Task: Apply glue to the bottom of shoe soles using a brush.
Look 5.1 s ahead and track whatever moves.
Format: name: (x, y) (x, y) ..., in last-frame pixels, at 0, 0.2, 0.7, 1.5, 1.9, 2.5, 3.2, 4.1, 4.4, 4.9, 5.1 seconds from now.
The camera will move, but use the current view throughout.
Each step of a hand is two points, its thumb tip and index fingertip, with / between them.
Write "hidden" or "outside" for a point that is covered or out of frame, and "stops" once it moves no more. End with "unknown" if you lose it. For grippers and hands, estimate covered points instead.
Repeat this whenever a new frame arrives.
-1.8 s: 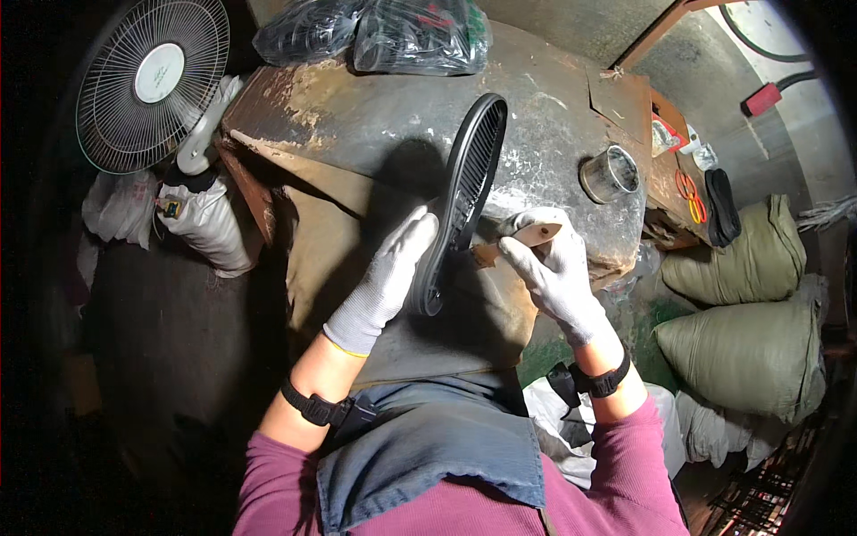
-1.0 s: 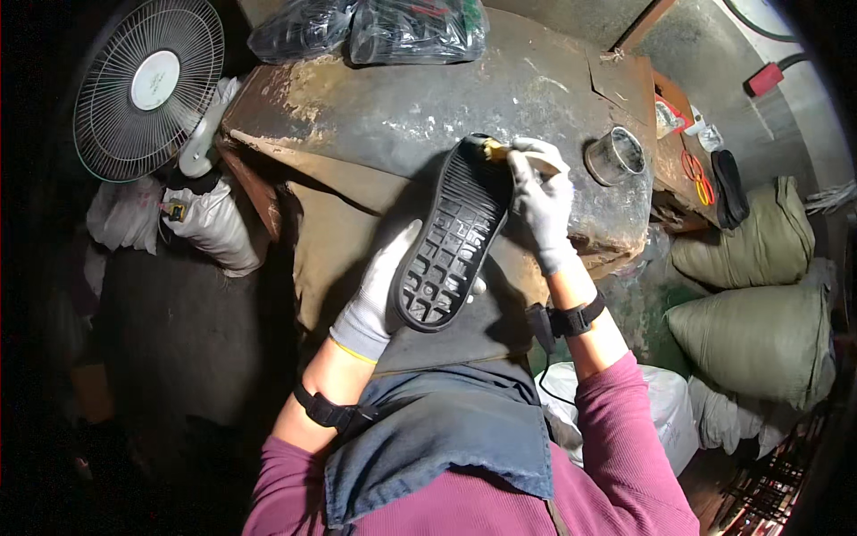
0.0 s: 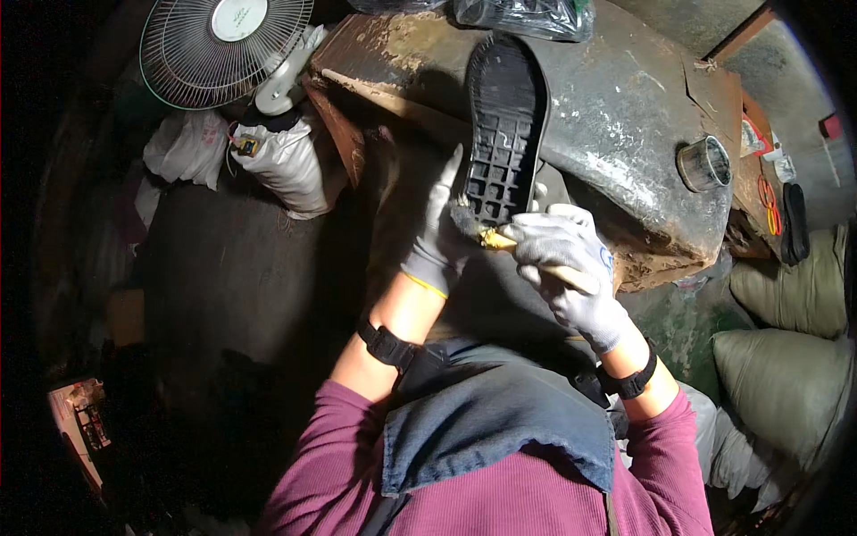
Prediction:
black rubber shoe sole: (505, 134) (473, 106) (508, 119) (499, 187) (492, 173) (429, 117) (329, 153) hidden hidden hidden hidden
glue brush with wooden handle: (522, 251) (545, 263) (517, 216) (585, 94) (517, 165) (489, 273) (524, 209) (729, 151) (717, 152) stops
clear plastic bag with red and green print: (525, 16) (525, 16) (525, 16) (525, 16) (525, 16) (525, 16) (525, 16) (525, 16) outside (513, 7) (517, 59)
stack of black shoe soles: (525, 16) (525, 16) (525, 16) (525, 16) (525, 16) (525, 16) (525, 16) (525, 16) outside (513, 4) (517, 54)
left hand: (454, 145)/(517, 150) (413, 136)/(477, 128) (447, 156)/(476, 148) (458, 183)/(511, 189) (457, 174)/(502, 168) (376, 155)/(461, 142) (296, 209)/(350, 173) (405, 64)/(425, 55) outside/(449, 3) (476, 25)/(465, 13) (458, 83)/(447, 57)
right hand: (519, 265)/(522, 254) (545, 277)/(549, 268) (518, 220)/(527, 199) (593, 94)/(594, 88) (523, 175)/(523, 163) (505, 288)/(505, 280) (574, 198)/(574, 177) (728, 171)/(728, 151) (742, 192)/(743, 163) (657, 194)/(647, 154) (612, 164)/(633, 123)

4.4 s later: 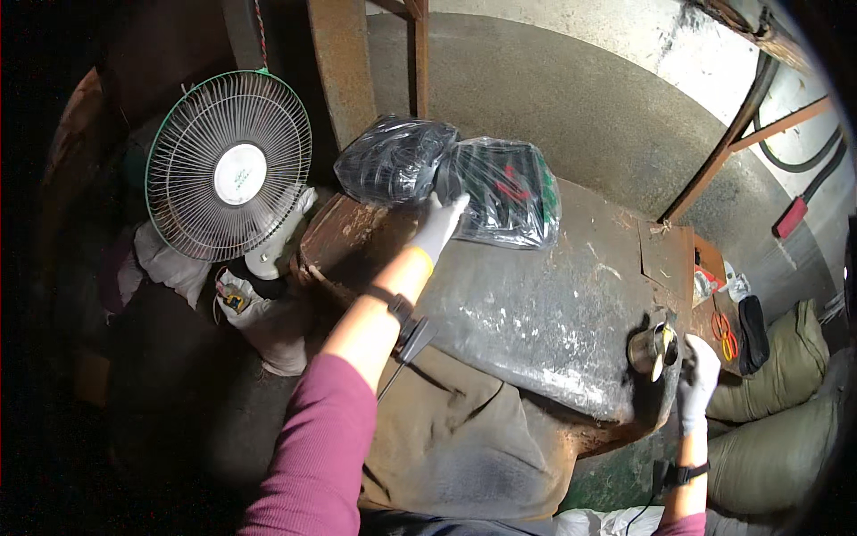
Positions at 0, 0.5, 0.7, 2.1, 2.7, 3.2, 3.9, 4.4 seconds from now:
clear plastic bag with red and green print: (499, 193) (488, 219) (486, 285) (452, 454) (467, 442) (459, 435) (454, 357) (437, 345)
stack of black shoe soles: (499, 196) (488, 222) (487, 290) (449, 492) (434, 512) (434, 512) (453, 391) (438, 415)
left hand: (460, 194)/(431, 192) (454, 229)/(445, 209) (434, 299)/(425, 264) (370, 495)/(380, 487) (510, 363)/(502, 349) (411, 347)/(429, 347) (346, 342)/(359, 334) (333, 306)/(345, 288)
right hand: (689, 362)/(690, 339) (599, 420)/(591, 399) (562, 399)/(584, 361) (529, 397)/(521, 367) (533, 368)/(533, 364) (565, 385)/(557, 372) (571, 374)/(557, 362) (521, 297)/(507, 298)

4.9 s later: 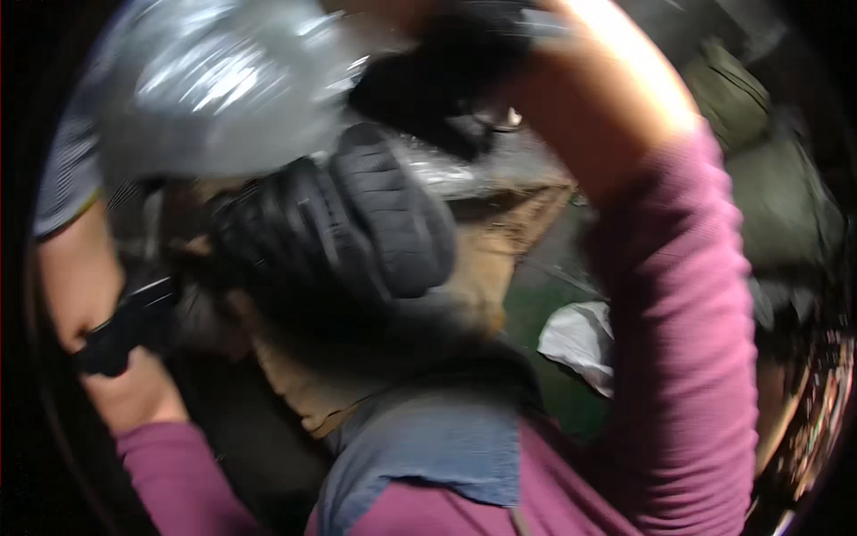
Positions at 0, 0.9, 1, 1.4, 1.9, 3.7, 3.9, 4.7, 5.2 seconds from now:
glue brush with wooden handle: hidden (560, 92) (560, 92) (559, 97) (612, 64) (506, 76) (462, 111) (471, 185) (479, 131)
black rubber shoe sole: (395, 212) (395, 212) (395, 212) (426, 189) (320, 198) (426, 200) (414, 206) (394, 186) (396, 213)
left hand: (106, 245)/(99, 172) (478, 238)/(434, 172) (478, 251)/(440, 182) (433, 242)/(392, 183) (289, 229)/(365, 184) (369, 198)/(434, 193) (367, 199)/(431, 193) (341, 205)/(384, 200) (355, 226)/(408, 224)
right hand: (366, 48)/(367, 25) (663, 114)/(658, 94) (616, 100)/(600, 77) (573, 100)/(561, 90) (600, 68)/(601, 59) (518, 71)/(512, 68) (471, 106)/(467, 104) (469, 191)/(472, 174) (490, 138)/(485, 129)

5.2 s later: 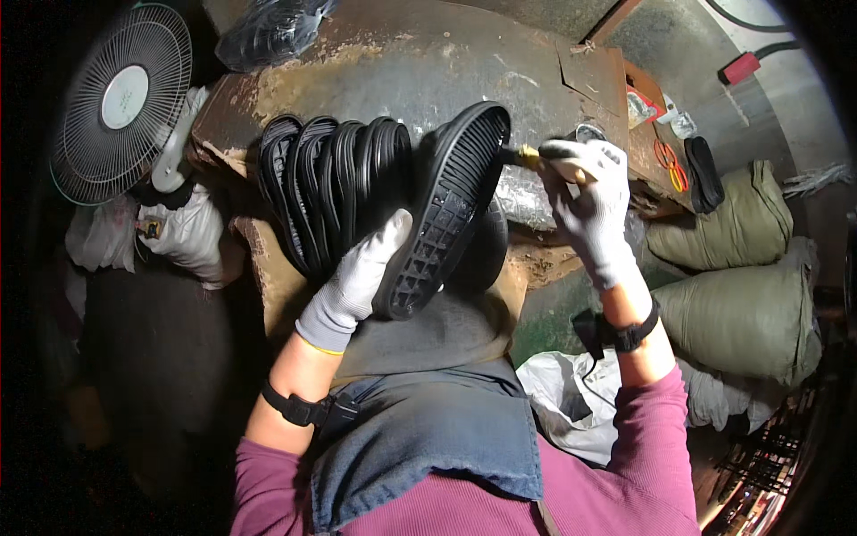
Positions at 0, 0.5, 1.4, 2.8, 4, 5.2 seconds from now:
glue brush with wooden handle: (542, 159) (524, 130) (473, 198) (558, 120) (535, 130) (447, 246)
black rubber shoe sole: (445, 210) (445, 214) (450, 203) (448, 187) (435, 212) (397, 146)
left hand: (390, 211)/(438, 225) (395, 197)/(457, 202) (401, 193)/(457, 186) (404, 212)/(427, 193) (380, 203)/(450, 209) (336, 180)/(372, 160)
right hand: (545, 168)/(547, 159) (524, 144)/(529, 128) (474, 214)/(475, 202) (554, 125)/(557, 114) (530, 135)/(532, 127) (443, 254)/(443, 234)

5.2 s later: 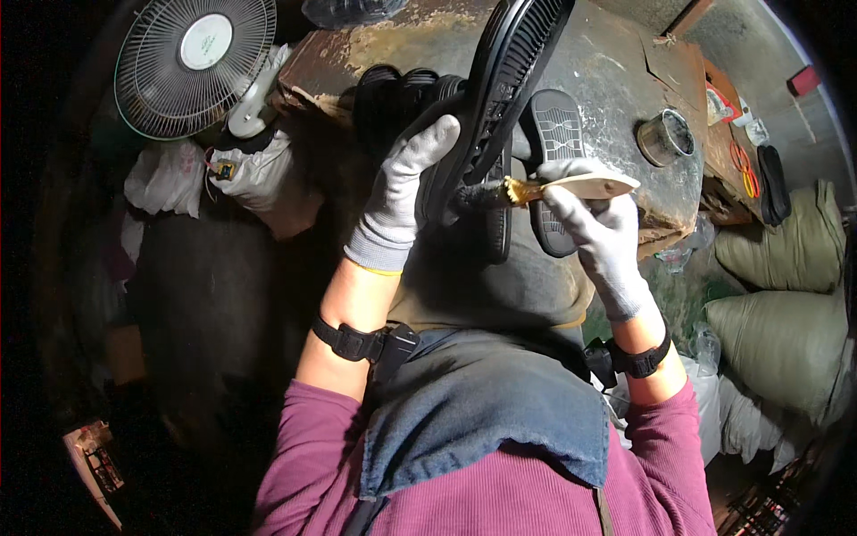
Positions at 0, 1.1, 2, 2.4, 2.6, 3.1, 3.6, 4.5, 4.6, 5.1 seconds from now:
glue brush with wooden handle: (541, 192) (621, 94) (675, 139) (704, 151) (728, 150) (656, 114) (593, 184) (636, 138) (632, 160) (630, 130)
black rubber shoe sole: (556, 161) hidden (575, 162) outside (547, 96) (571, 176) (562, 133) (555, 176) (551, 187) (556, 191)
left hand: (440, 120)/(473, 107) (270, 294)/(267, 267) (544, 146)/(605, 139) (479, 16)/(513, 19) (506, 82)/(562, 100) (532, 148)/(582, 174) (528, 119)/(575, 129) (530, 159)/(556, 187) (523, 165)/(554, 195) (523, 167)/(572, 185)
right hand: (538, 198)/(538, 181) (653, 134)/(655, 113) (675, 137)/(678, 136) (716, 150)/(707, 145) (733, 161)/(720, 141) (665, 116)/(661, 109) (599, 189)/(597, 174) (644, 153)/(643, 142) (634, 166)/(636, 159) (628, 145)/(630, 128)

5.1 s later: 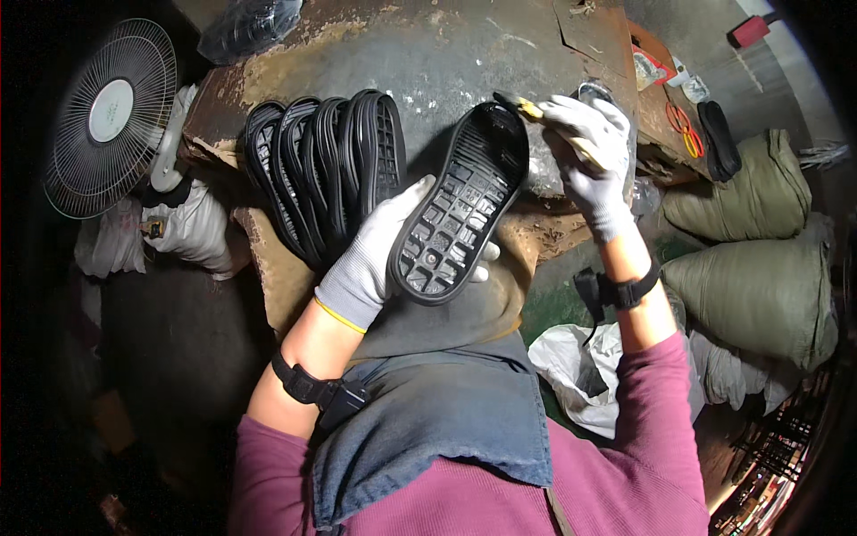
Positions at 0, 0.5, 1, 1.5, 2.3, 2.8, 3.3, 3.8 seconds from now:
glue brush with wooden handle: (544, 118) (534, 134) (486, 190) (477, 272) (514, 127) (478, 48) (352, 189) (420, 245)
black rubber shoe sole: (462, 204) (454, 200) (459, 184) (406, 118) (444, 156) (366, 165) (334, 149) (287, 127)
left hand: (425, 181)/(481, 193) (417, 184)/(471, 194) (418, 170)/(469, 166) (337, 137)/(412, 125) (416, 167)/(422, 150) (324, 177)/(383, 168) (288, 148)/(334, 133) (230, 163)/(300, 120)
right hand: (544, 135)/(542, 116) (529, 152)/(540, 154) (484, 206)/(489, 199) (480, 292)/(480, 279) (521, 124)/(533, 110) (483, 49)/(491, 38) (364, 215)/(347, 197) (423, 268)/(419, 251)

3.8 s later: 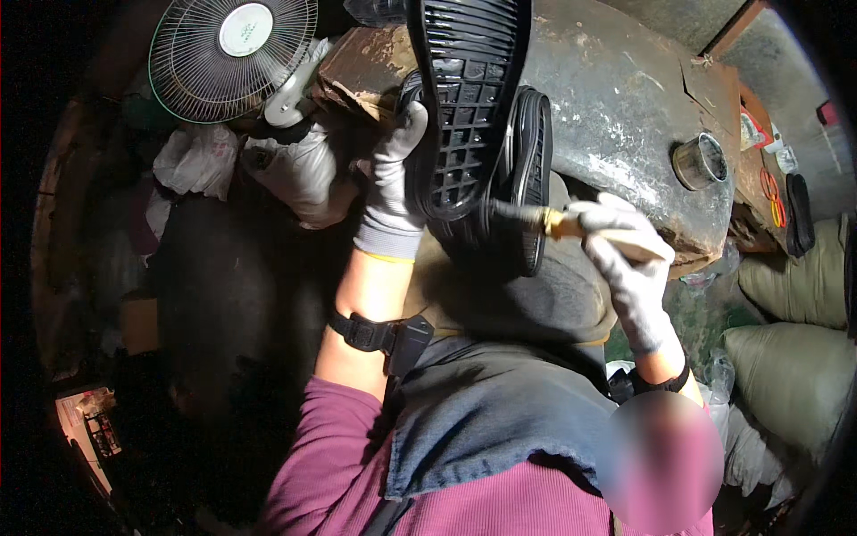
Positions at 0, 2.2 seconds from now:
glue brush with wooden handle: (573, 225) (646, 65)
black rubber shoe sole: (466, 91) (228, 398)
left hand: (405, 102)/(474, 90) (243, 407)/(237, 366)
right hand: (570, 246)/(571, 231) (697, 104)/(673, 65)

